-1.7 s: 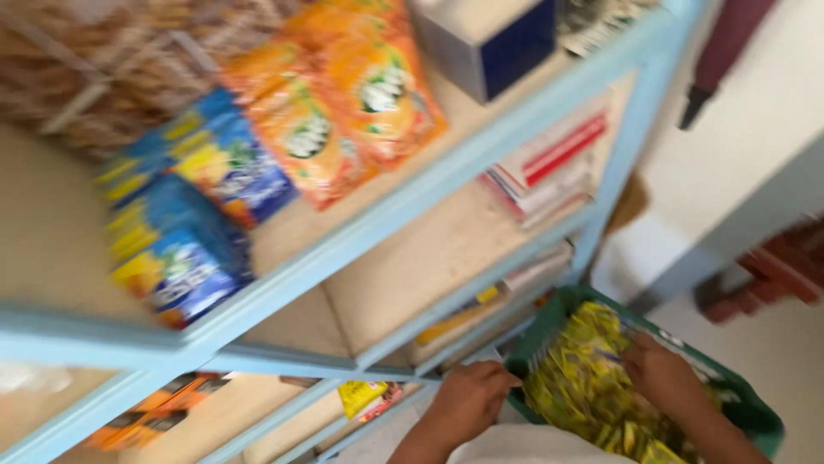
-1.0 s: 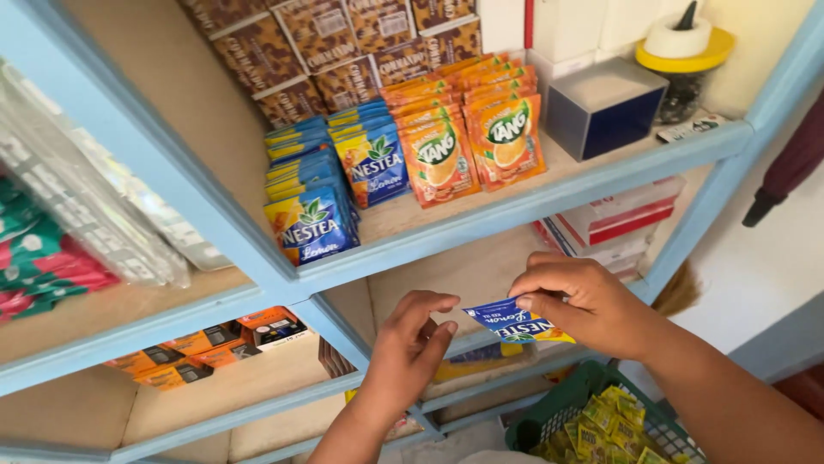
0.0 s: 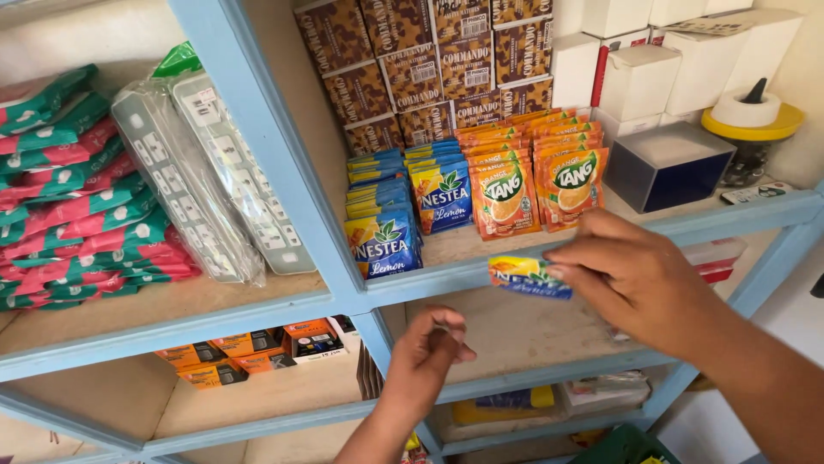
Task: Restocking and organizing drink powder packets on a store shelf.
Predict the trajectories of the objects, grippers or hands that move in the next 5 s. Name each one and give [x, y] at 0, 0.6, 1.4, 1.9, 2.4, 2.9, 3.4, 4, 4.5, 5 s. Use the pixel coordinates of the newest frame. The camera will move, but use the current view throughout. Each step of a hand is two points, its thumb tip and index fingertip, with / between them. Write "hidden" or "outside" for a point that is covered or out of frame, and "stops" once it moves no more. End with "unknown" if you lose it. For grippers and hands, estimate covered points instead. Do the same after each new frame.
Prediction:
blue Nestea lemon packet: [530, 277] [471, 235] [438, 194] [444, 182] [447, 183] [441, 203] [441, 205] [468, 211] hidden hidden
left hand: [456, 337]/[462, 323] [440, 240]/[442, 220] [406, 196]/[415, 184] [413, 200]/[417, 186] [416, 199]/[417, 183] [409, 192]/[414, 180] [411, 192]/[419, 174] [459, 228]/[466, 209] unknown
right hand: [557, 278]/[547, 263] [487, 228]/[485, 223] [453, 185]/[449, 176] [436, 238]/[430, 229] [434, 232]/[430, 220] [453, 201]/[443, 188] [450, 219]/[443, 180] [484, 210]/[497, 194] outside outside

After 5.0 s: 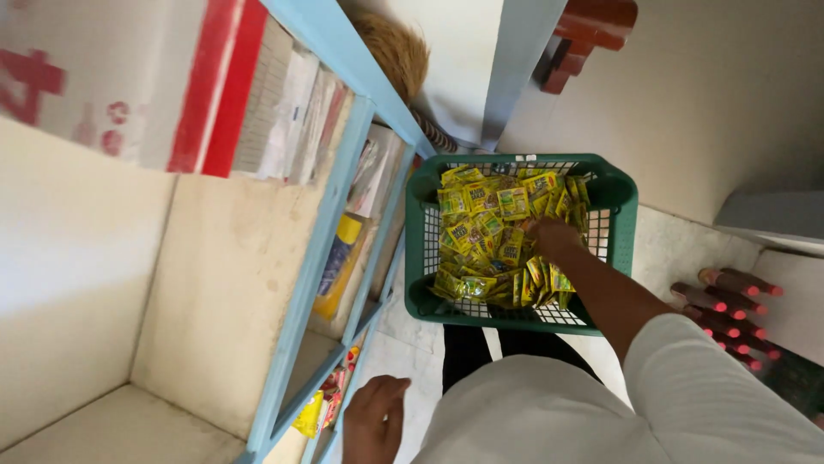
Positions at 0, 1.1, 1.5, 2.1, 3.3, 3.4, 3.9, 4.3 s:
orange Tang packet: hidden [485, 264] [376, 390] outside hidden hidden hidden hidden
left hand: [396, 394]/[404, 382] [405, 391]/[411, 380] [365, 433]/[363, 412] outside unknown
right hand: [538, 243]/[532, 231] [506, 243]/[504, 242] [418, 359]/[409, 350] outside/[365, 453] unknown

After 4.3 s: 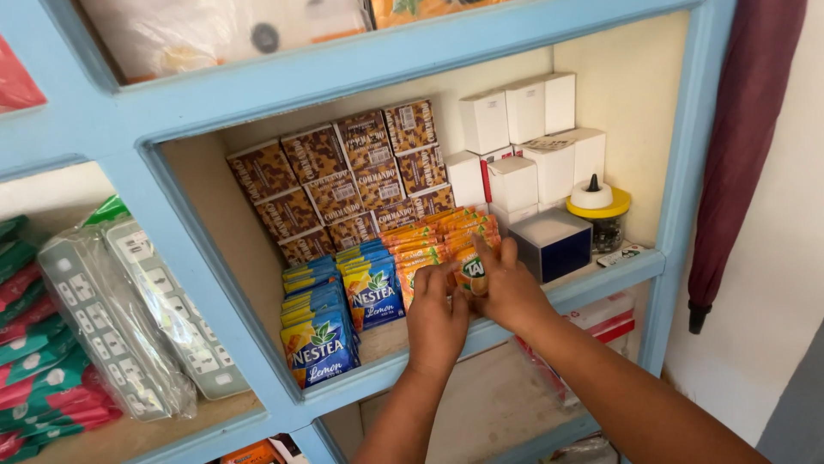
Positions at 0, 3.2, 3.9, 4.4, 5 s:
right hand: [469, 301]/[476, 232] outside outside outside outside

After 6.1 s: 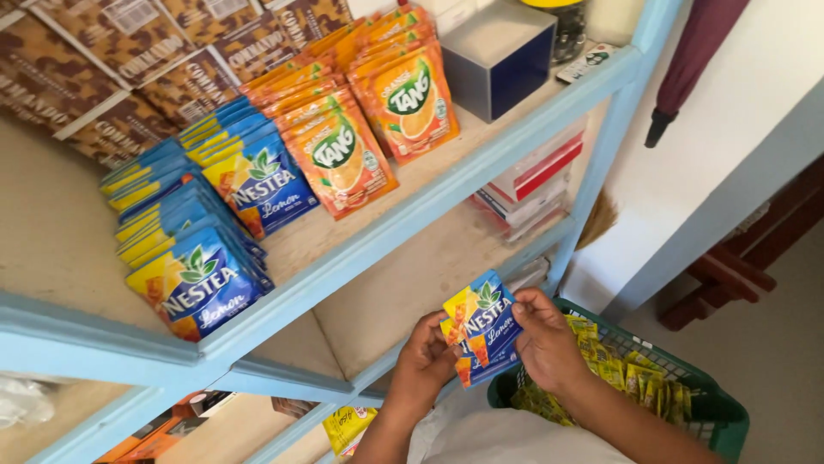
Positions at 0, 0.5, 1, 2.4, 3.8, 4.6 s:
blue Nestea lemon packet: [478, 311] [468, 347] [469, 348] [244, 200] [223, 200] [230, 201]
blue Nestea lemon packet: [488, 353] [587, 374] hidden hidden hidden hidden
left hand: [460, 351]/[453, 317] [448, 353]/[443, 332] [450, 349]/[449, 337] [179, 208]/[171, 191] [175, 208]/[163, 177] [218, 243]/[191, 200]
right hand: [517, 307]/[514, 303] [587, 348]/[587, 341] [495, 351]/[497, 350] [278, 161]/[280, 149] [236, 195]/[186, 145] [267, 220]/[196, 163]

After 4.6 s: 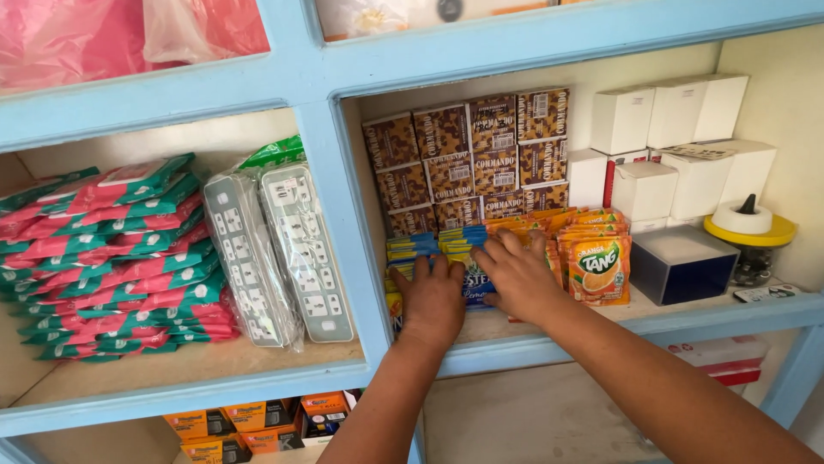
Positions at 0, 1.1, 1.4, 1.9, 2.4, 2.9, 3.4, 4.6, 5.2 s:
blue Nestea lemon packet: [474, 278] [514, 262] stops
blue Nestea lemon packet: hidden hidden outside outside outside outside outside outside [511, 413]
left hand: [457, 299]/[456, 269] [524, 411]/[528, 400] outside outside outside outside outside outside [478, 418]/[487, 409]
right hand: [488, 299]/[473, 251] [683, 412]/[693, 393] outside outside outside outside outside outside [536, 426]/[538, 423]

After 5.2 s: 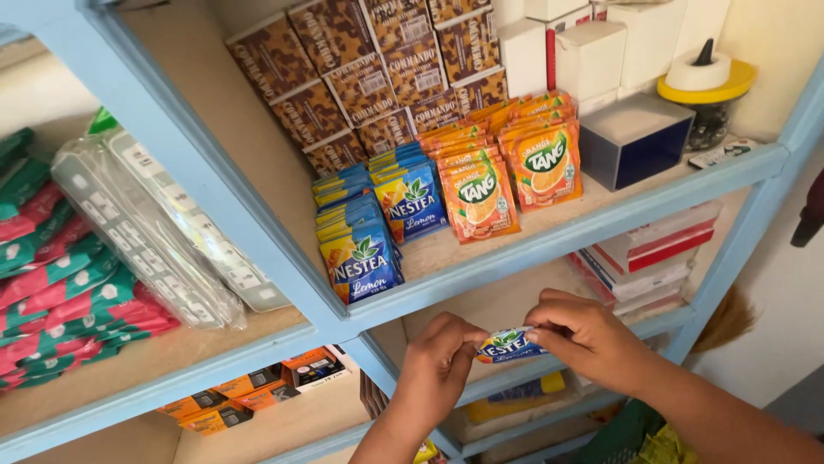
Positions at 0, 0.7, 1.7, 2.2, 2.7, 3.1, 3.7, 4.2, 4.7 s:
blue Nestea lemon packet: [509, 345] [404, 195] [389, 188] [388, 189] [394, 196] [396, 196] [399, 181] stops
left hand: [473, 344]/[481, 335] [377, 197]/[375, 176] [364, 198]/[369, 168] [369, 203]/[373, 183] [372, 207]/[376, 186] [375, 202]/[375, 186] [383, 199]/[380, 190] stops
right hand: [531, 339]/[532, 334] [434, 180]/[442, 180] [404, 169]/[404, 162] [400, 166]/[394, 149] [417, 212]/[394, 176] [415, 208]/[398, 179] [466, 202]/[448, 175] [477, 192]/[454, 172] [529, 162]/[528, 143]

